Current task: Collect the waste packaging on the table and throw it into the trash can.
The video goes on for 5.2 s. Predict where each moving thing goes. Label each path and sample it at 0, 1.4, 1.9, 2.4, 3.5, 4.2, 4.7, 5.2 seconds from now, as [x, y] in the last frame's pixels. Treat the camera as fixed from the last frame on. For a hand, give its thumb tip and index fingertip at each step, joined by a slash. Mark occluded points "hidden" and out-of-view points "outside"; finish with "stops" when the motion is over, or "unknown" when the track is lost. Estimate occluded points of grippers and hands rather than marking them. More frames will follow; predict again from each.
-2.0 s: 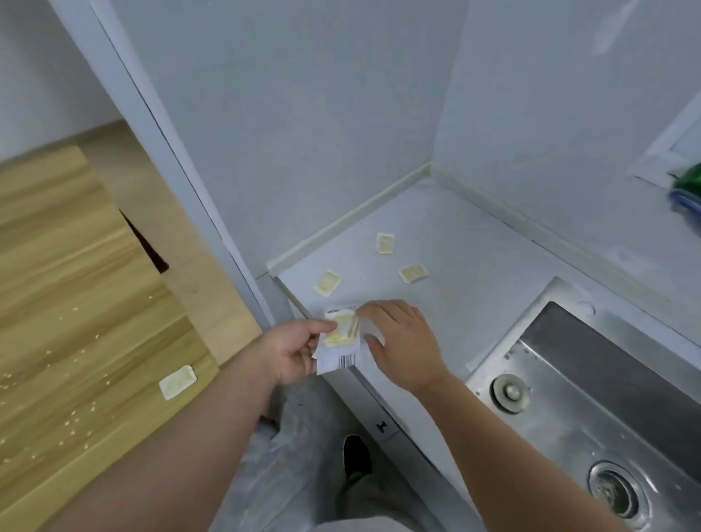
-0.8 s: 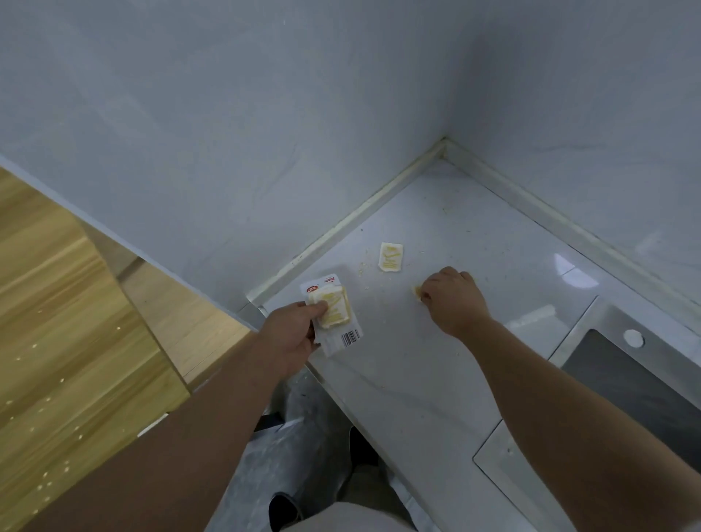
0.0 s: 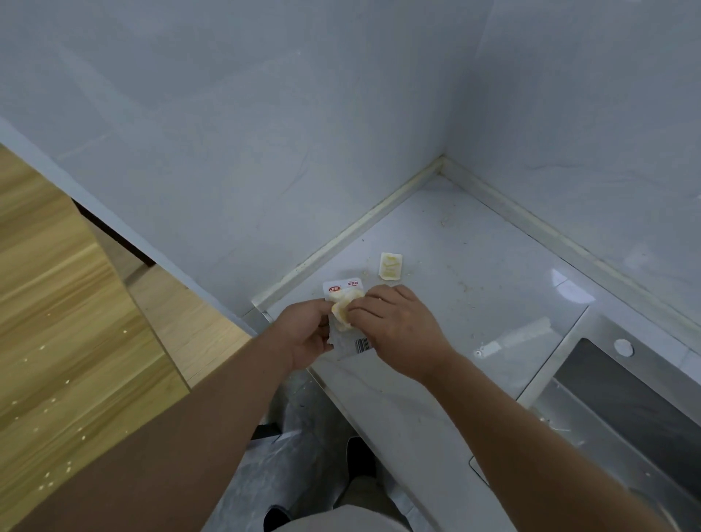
stack of white and yellow wrappers with barcode card: [345, 316] [314, 318] [315, 311] [286, 333] [245, 353] [254, 343] [207, 382] [148, 448]
small white and yellow packet: [336, 322] [336, 322] [336, 322] [336, 322] hidden [250, 328] hidden hidden
left hand: [346, 312]/[352, 307] [310, 310]/[309, 308] [319, 308]/[318, 305] [285, 335]/[286, 328] [238, 353]/[240, 344] [255, 350]/[258, 339] [216, 370]/[230, 366] [132, 447]/[144, 439]
right hand: [367, 322]/[354, 317] [395, 258]/[399, 265] [339, 301]/[342, 305] [313, 317]/[312, 319] [320, 305]/[326, 314] [258, 346]/[265, 348] [214, 401]/[216, 400] [156, 428]/[156, 425]

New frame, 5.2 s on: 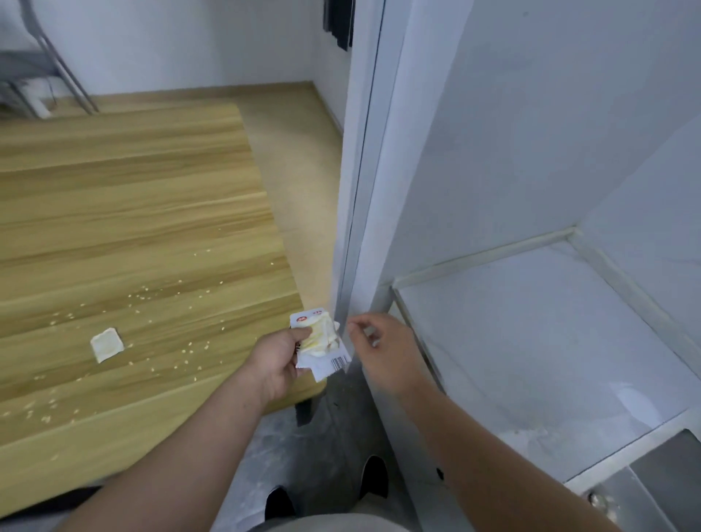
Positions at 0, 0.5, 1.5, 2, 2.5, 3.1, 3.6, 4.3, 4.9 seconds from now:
stack of white and yellow wrappers with barcode card: [320, 342] [226, 372] [214, 355] [218, 352] [219, 352] [194, 353] [78, 407] [20, 386] [23, 380]
small white and yellow packet: [278, 351] [278, 351] [278, 351] [278, 351] [275, 354] [185, 337] hidden hidden hidden
left hand: [312, 336]/[317, 335] [216, 369]/[224, 365] [203, 351]/[209, 347] [210, 347]/[213, 345] [209, 346]/[214, 343] [191, 352]/[199, 343] [81, 404]/[89, 392] [18, 377]/[31, 370] [19, 373]/[32, 367]
right hand: [353, 324]/[348, 324] [313, 362]/[309, 362] [289, 346]/[288, 339] [290, 343]/[287, 335] [287, 346]/[285, 335] [205, 330]/[209, 342] [93, 392]/[81, 409] [108, 358]/[111, 365] [98, 356]/[104, 348]

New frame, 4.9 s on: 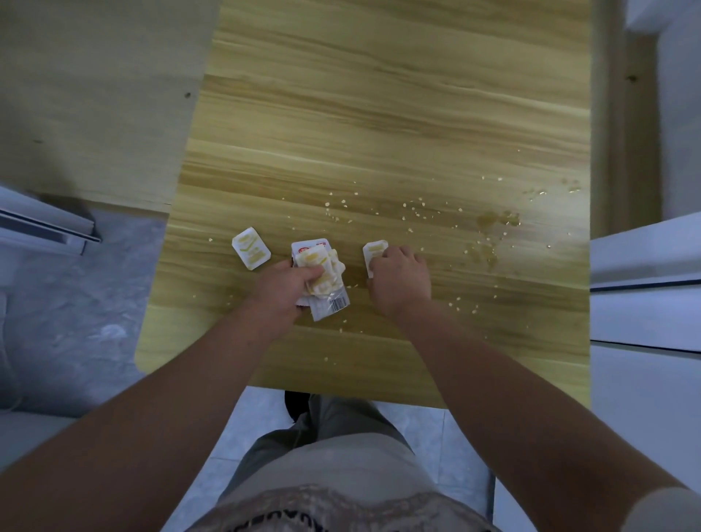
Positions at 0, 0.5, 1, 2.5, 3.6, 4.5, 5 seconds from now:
stack of white and yellow wrappers with barcode card: [320, 277] [321, 279] [324, 275] [234, 301] [347, 358] outside outside
small white and yellow packet: [375, 257] [374, 251] [326, 257] hidden hidden hidden hidden
small white and yellow packet: [251, 248] [251, 248] [251, 248] [249, 249] [306, 438] hidden hidden
left hand: [323, 272]/[324, 263] [323, 276]/[322, 266] [332, 279]/[332, 269] [178, 300]/[187, 293] [296, 437]/[308, 435] outside outside
right hand: [377, 275]/[378, 265] [379, 264]/[380, 261] [345, 266]/[348, 270] [268, 259]/[274, 241] [294, 465]/[288, 477] outside outside

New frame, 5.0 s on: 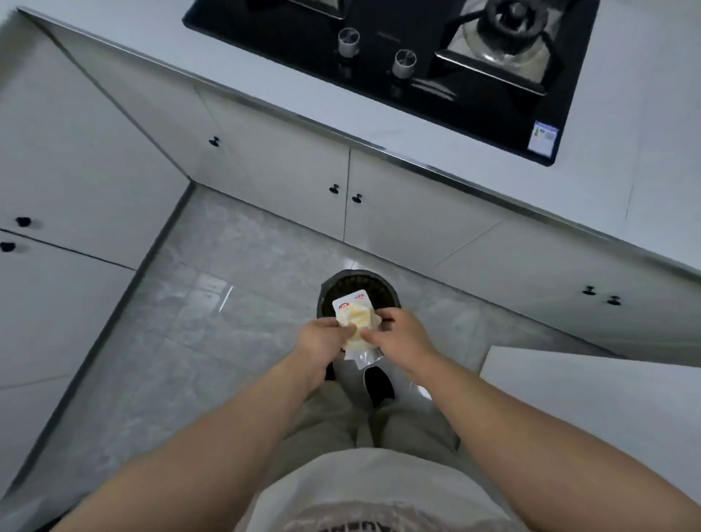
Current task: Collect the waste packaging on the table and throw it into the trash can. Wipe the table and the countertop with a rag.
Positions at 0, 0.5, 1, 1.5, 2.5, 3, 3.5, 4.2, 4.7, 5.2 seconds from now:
left hand: [353, 329]/[351, 328] [359, 313]/[357, 304] [340, 305]/[331, 309] [335, 275]/[339, 272] [110, 226]/[125, 203] outside outside outside outside outside
right hand: [359, 331]/[367, 316] [363, 314]/[374, 305] [373, 310]/[387, 307] [391, 284]/[387, 299] [235, 178]/[222, 189] outside outside outside outside outside

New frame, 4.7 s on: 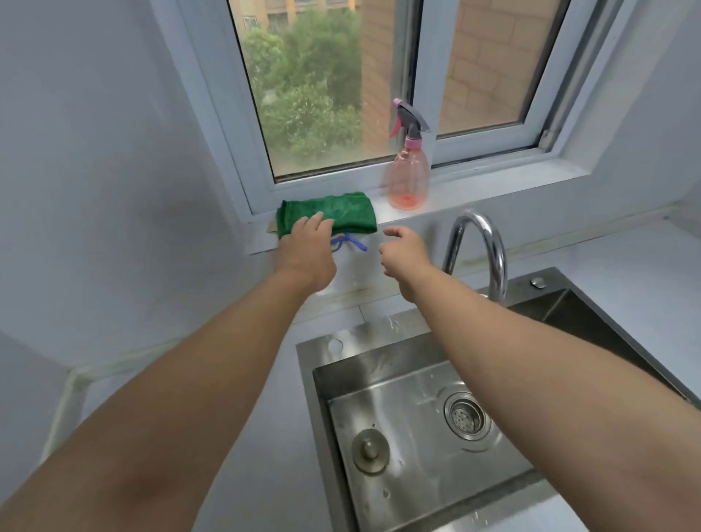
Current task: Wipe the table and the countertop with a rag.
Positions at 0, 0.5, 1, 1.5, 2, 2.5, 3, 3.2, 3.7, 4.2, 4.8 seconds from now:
green rag: [326, 215] [324, 214] [309, 186] [422, 203] outside hidden hidden hidden hidden hidden hidden
left hand: [321, 251]/[326, 218] [317, 246]/[318, 214] [291, 202]/[284, 186] [393, 167]/[423, 139] outside unknown
right hand: [388, 252]/[382, 233] [369, 228]/[357, 206] [340, 179]/[315, 143] [437, 224]/[455, 168] outside unknown

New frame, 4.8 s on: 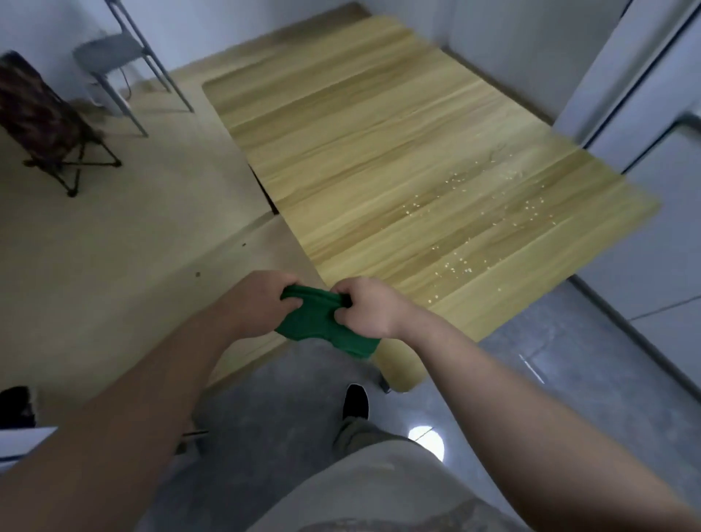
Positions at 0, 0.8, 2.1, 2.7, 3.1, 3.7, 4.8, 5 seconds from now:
green rag: [326, 320] [304, 166] [357, 260] [404, 315] [412, 306] [359, 193] [391, 226] [415, 257]
left hand: [300, 295]/[302, 299] [290, 159]/[298, 160] [347, 286]/[358, 265] [376, 384]/[385, 354] [396, 334]/[404, 331] [346, 195]/[359, 200] [384, 242]/[393, 230] [411, 279]/[418, 263]
right hand: [340, 312]/[333, 312] [315, 168]/[315, 162] [383, 266]/[366, 268] [429, 326]/[415, 327] [435, 321]/[415, 322] [380, 184]/[364, 188] [416, 233]/[399, 234] [443, 263]/[425, 265]

